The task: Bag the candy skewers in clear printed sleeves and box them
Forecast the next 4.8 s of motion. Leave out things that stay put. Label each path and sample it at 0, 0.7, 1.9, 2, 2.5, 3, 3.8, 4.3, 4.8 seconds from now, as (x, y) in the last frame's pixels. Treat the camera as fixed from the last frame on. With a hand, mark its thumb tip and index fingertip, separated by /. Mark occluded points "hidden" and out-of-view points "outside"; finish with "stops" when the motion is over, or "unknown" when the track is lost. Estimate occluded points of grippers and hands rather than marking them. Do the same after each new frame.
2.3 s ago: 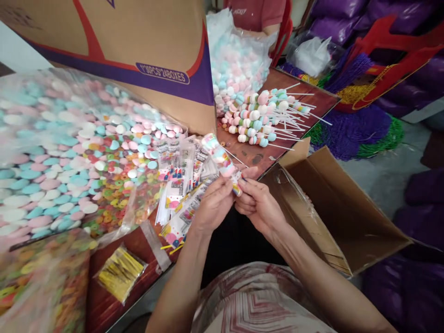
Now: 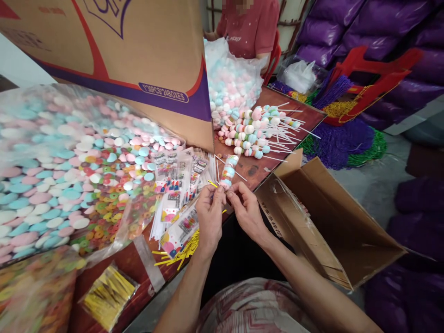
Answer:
candy skewer in printed sleeve: (228, 173) (241, 178) (262, 195) (261, 178) (333, 191) hidden hidden hidden hidden
gold twist tie: (216, 186) (230, 197) hidden hidden hidden hidden hidden hidden hidden
clear printed sleeve: hidden hidden hidden hidden hidden (183, 207) (237, 189) (240, 186) (229, 179)
left hand: (224, 186)/(221, 195) (238, 198)/(237, 195) (254, 188)/(260, 205) (269, 195)/(273, 206) (229, 203)/(227, 199) (184, 198)/(183, 201) (239, 179)/(235, 179) (234, 175)/(244, 179) (232, 171)/(229, 173)
right hand: (228, 192)/(229, 198) (237, 197)/(237, 198) (268, 195)/(266, 201) (275, 200)/(271, 206) (317, 197)/(307, 197) (251, 206)/(247, 206) (239, 185)/(240, 192) (242, 179)/(243, 187) (241, 178)/(243, 186)

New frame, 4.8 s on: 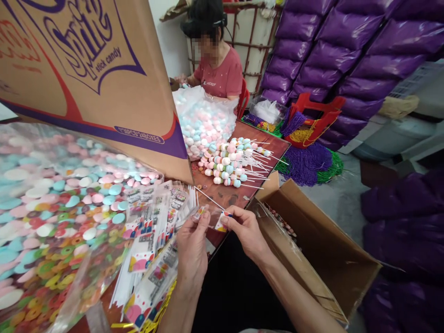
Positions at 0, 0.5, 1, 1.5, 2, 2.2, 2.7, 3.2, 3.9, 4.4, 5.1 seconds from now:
clear printed sleeve: (209, 218) (200, 222) (199, 216) (190, 217) (189, 216) (191, 217) (191, 218) (195, 219) (200, 219) (209, 220) (212, 220)
pastel candy skewer: (228, 181) (228, 181) (228, 181) (226, 190) (234, 221) (234, 222) (234, 227) (235, 229) (227, 227) (225, 227) (220, 226)
left hand: (211, 210)/(209, 211) (203, 211)/(202, 216) (190, 205)/(193, 208) (181, 208)/(184, 214) (181, 206)/(185, 213) (183, 207)/(187, 216) (184, 208)/(190, 218) (191, 206)/(195, 214) (197, 208)/(206, 213) (214, 211)/(216, 216) (222, 215)/(221, 219)
right hand: (221, 216)/(224, 223) (215, 211)/(225, 227) (226, 196)/(228, 207) (243, 198)/(239, 202) (256, 232)/(254, 235) (258, 233)/(253, 234) (262, 239)/(255, 237) (261, 239)/(256, 239) (250, 240)/(243, 240) (248, 243)/(239, 242) (240, 243)/(233, 244)

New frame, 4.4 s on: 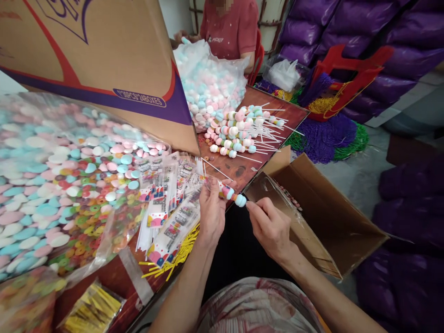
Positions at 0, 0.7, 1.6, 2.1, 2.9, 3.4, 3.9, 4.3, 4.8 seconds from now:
pastel candy skewer: (230, 193) (225, 192) (225, 194) (227, 191) (225, 194) (232, 198) (226, 194) (221, 192) (218, 188)
left hand: (218, 176)/(220, 182) (226, 181)/(226, 185) (214, 179)/(223, 182) (233, 180)/(235, 187) (220, 173)/(221, 177) (224, 177)/(227, 179) (227, 180)/(228, 184) (222, 179)/(220, 183) (229, 186)/(230, 186)
right hand: (252, 208)/(242, 206) (243, 207)/(236, 208) (245, 209)/(229, 198) (241, 204)/(231, 191) (230, 210)/(225, 191) (237, 199)/(234, 204) (230, 196)/(233, 203) (231, 198)/(234, 200) (232, 203)/(231, 213)

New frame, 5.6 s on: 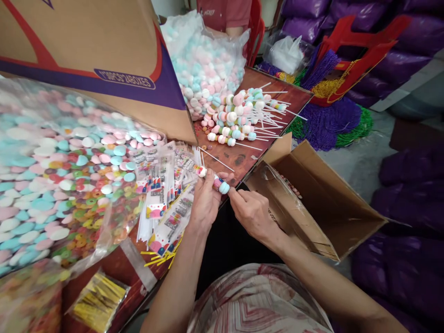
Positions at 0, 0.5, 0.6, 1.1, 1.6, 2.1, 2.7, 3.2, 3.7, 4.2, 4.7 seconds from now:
clear printed sleeve: (207, 176) (210, 172) (209, 170) (208, 174) (210, 177) (205, 174) (208, 173) (209, 159) (211, 160) (209, 169) (209, 169)
pastel candy skewer: (214, 180) (216, 178) (215, 176) (215, 178) (217, 180) (212, 178) (215, 179) (220, 169) (222, 170) (218, 174) (217, 176)
left hand: (214, 166)/(215, 176) (217, 166)/(220, 176) (222, 168)/(225, 176) (214, 165)/(214, 169) (219, 169)/(219, 173) (211, 167)/(213, 171) (218, 170)/(219, 174) (217, 174)/(217, 176) (221, 176)/(222, 181) (222, 183)/(221, 189) (215, 176)/(211, 174)
right hand: (233, 193)/(232, 200) (227, 191)/(230, 202) (227, 189)/(230, 199) (227, 191)/(228, 201) (230, 190)/(226, 187) (225, 193)/(218, 186) (228, 185)/(224, 186) (233, 181)/(232, 178) (234, 183)/(236, 181) (234, 186)/(232, 188) (232, 187)/(235, 188)

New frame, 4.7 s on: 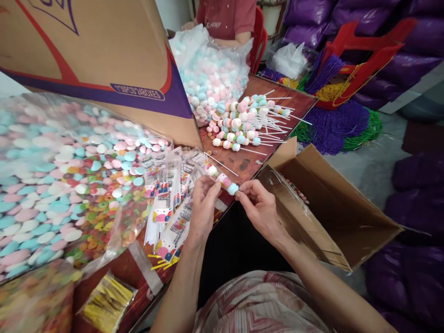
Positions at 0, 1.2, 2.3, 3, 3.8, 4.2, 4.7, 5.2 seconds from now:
clear printed sleeve: (215, 174) (211, 178) (214, 177) (215, 176) (210, 175) (212, 172) (210, 157) (208, 167)
pastel candy skewer: (223, 180) (218, 183) (220, 182) (221, 180) (218, 180) (221, 176) (222, 167) (216, 175)
left hand: (221, 181)/(217, 179) (208, 167)/(214, 172) (225, 174)/(221, 178) (226, 176)/(224, 181) (228, 176)/(227, 177) (230, 175)/(232, 177) (219, 168)/(229, 168) (221, 161)/(222, 170)
right hand: (238, 192)/(240, 193) (230, 195)/(230, 194) (230, 193)/(231, 182) (232, 191)/(227, 186) (236, 187)/(227, 184) (235, 188)/(237, 189) (235, 184)/(237, 188) (231, 189)/(233, 197)

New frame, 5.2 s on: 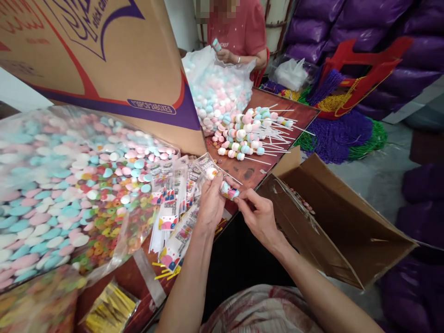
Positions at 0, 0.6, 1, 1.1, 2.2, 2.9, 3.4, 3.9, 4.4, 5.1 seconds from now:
left hand: (227, 171)/(229, 179) (226, 173)/(225, 179) (233, 179)/(230, 182) (239, 182)/(236, 186) (221, 189)/(224, 188) (224, 190)/(226, 187) (222, 187)/(220, 191) unknown
right hand: (236, 198)/(239, 206) (230, 196)/(233, 207) (230, 198)/(231, 206) (231, 193)/(232, 203) (235, 202)/(229, 201) (237, 204)/(232, 203) (236, 208)/(230, 205) (237, 205)/(232, 205) (237, 206)/(230, 205) (234, 207)/(230, 210)

